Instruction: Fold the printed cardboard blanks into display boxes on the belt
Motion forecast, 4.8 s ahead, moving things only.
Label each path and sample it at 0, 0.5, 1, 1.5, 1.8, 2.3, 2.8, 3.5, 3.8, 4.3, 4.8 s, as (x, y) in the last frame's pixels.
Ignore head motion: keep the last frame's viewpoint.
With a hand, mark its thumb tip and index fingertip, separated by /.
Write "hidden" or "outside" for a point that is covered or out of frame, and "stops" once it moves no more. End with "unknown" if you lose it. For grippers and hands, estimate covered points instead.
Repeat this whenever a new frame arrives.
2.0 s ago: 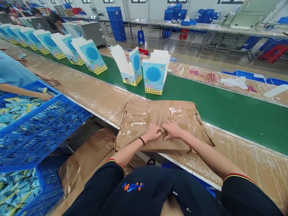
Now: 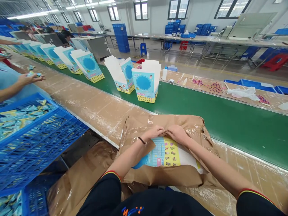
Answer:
brown paper wrapping: (164, 141) (166, 140) (165, 136) (160, 134) (166, 134) (165, 138) (163, 137) stops
left hand: (166, 130)/(163, 135) (167, 127)/(165, 133) (168, 130)/(167, 132) (158, 115)/(159, 122) (157, 125)/(153, 123) (151, 123)/(151, 124) (164, 121)/(163, 123) (164, 118)/(163, 120) (165, 117)/(163, 122) (156, 110)/(158, 115) (157, 130)/(151, 125)
right hand: (165, 130)/(167, 133) (166, 130)/(170, 134) (167, 129)/(174, 131) (163, 132)/(167, 132) (164, 126)/(163, 128) (163, 120)/(164, 123) (165, 123)/(168, 124) (170, 123)/(170, 125) (168, 124)/(166, 127) (171, 126)/(171, 127) (159, 129)/(160, 127)

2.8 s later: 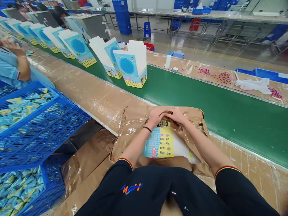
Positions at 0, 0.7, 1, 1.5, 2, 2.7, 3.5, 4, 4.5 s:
brown paper wrapping: (161, 129) (161, 126) (161, 126) (161, 127) (162, 128) (162, 131) (163, 130) (155, 143) (157, 149)
left hand: (163, 113)/(162, 115) (164, 110)/(162, 112) (164, 109)/(162, 114) (156, 101)/(157, 107) (155, 122)/(150, 116) (148, 117)/(149, 116) (144, 114)/(147, 113) unknown
right hand: (164, 115)/(167, 117) (169, 115)/(169, 118) (166, 116)/(165, 119) (170, 118)/(170, 119) (157, 121)/(159, 119) (157, 116)/(159, 119) (172, 112)/(171, 113) (160, 117)/(163, 114) (165, 114)/(167, 113)

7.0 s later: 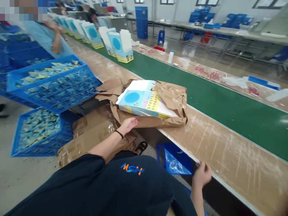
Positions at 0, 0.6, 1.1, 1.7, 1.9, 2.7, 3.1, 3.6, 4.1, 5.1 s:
brown paper wrapping: (158, 108) (158, 108) (158, 108) (158, 108) (158, 108) (157, 106) (158, 112) (168, 92) stops
stack of printed cardboard blanks: (145, 100) (144, 101) (147, 101) (145, 99) (144, 99) (146, 98) (145, 99) (144, 90) (129, 96) (104, 90)
left hand: (136, 120)/(136, 119) (130, 111)/(129, 110) (133, 113)/(131, 112) (136, 110)/(136, 110) (136, 109)/(136, 109) (137, 108)/(135, 111) (136, 109)/(135, 111) (138, 102)/(136, 102) (116, 108)/(114, 105) (96, 108)/(93, 106)
right hand: (200, 152)/(196, 152) (155, 99)/(158, 94) (166, 101)/(167, 99) (151, 118)/(150, 109) (152, 118)/(150, 109) (169, 97)/(169, 91) (184, 91)/(187, 90) (153, 117)/(151, 123) (148, 115)/(139, 123) (141, 103)/(142, 103)

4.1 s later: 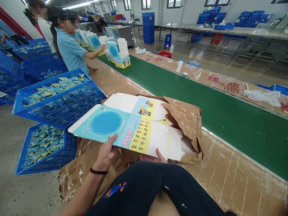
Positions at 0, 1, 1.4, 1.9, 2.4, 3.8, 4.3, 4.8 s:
stack of printed cardboard blanks: (133, 128) (102, 131) (128, 127) (148, 128) (144, 135) stops
blue and yellow display box blank: hidden hidden hidden (151, 126) (153, 125) (153, 112) (153, 112) (155, 118)
left hand: (118, 136)/(116, 133) (94, 145)/(91, 143) (125, 143)/(122, 138) (160, 141)/(162, 144) unknown
right hand: (156, 147)/(145, 155) (147, 132)/(148, 129) (160, 124)/(163, 121) (174, 121)/(175, 122) (173, 126)/(178, 129) (165, 121)/(158, 116) (164, 129)/(152, 126) (168, 134)/(164, 125)

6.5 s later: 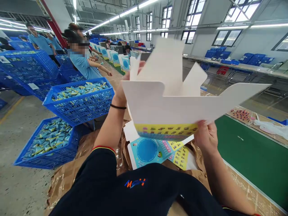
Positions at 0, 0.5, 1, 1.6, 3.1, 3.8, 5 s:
blue and yellow display box blank: (169, 102) (181, 110) (169, 130) (168, 128) (165, 131) (154, 122) (221, 117)
blue and yellow display box blank: (160, 147) (160, 147) (160, 147) (160, 147) (160, 147) (160, 147) (160, 136)
right hand: (197, 120)/(187, 112) (201, 120)/(225, 98) (182, 132)/(179, 123) (178, 134)/(176, 129) (166, 128)/(165, 114) (172, 120)/(170, 123) (183, 149)/(185, 152)

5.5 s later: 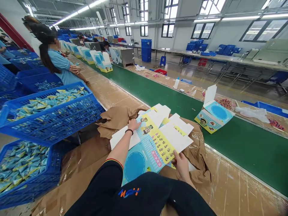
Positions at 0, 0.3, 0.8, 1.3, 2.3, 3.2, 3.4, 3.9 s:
blue and yellow display box blank: (154, 141) (160, 118) (141, 119) (166, 109) (167, 131) (156, 131) stops
left hand: (140, 122)/(137, 121) (138, 83)/(133, 82) (121, 67)/(110, 61) (125, 93)/(127, 79) (149, 126)/(158, 107) (150, 119)/(149, 111) (149, 120)/(148, 123) (155, 130)/(155, 114)
right hand: (170, 149)/(174, 153) (178, 124)/(175, 123) (161, 130)/(156, 122) unknown

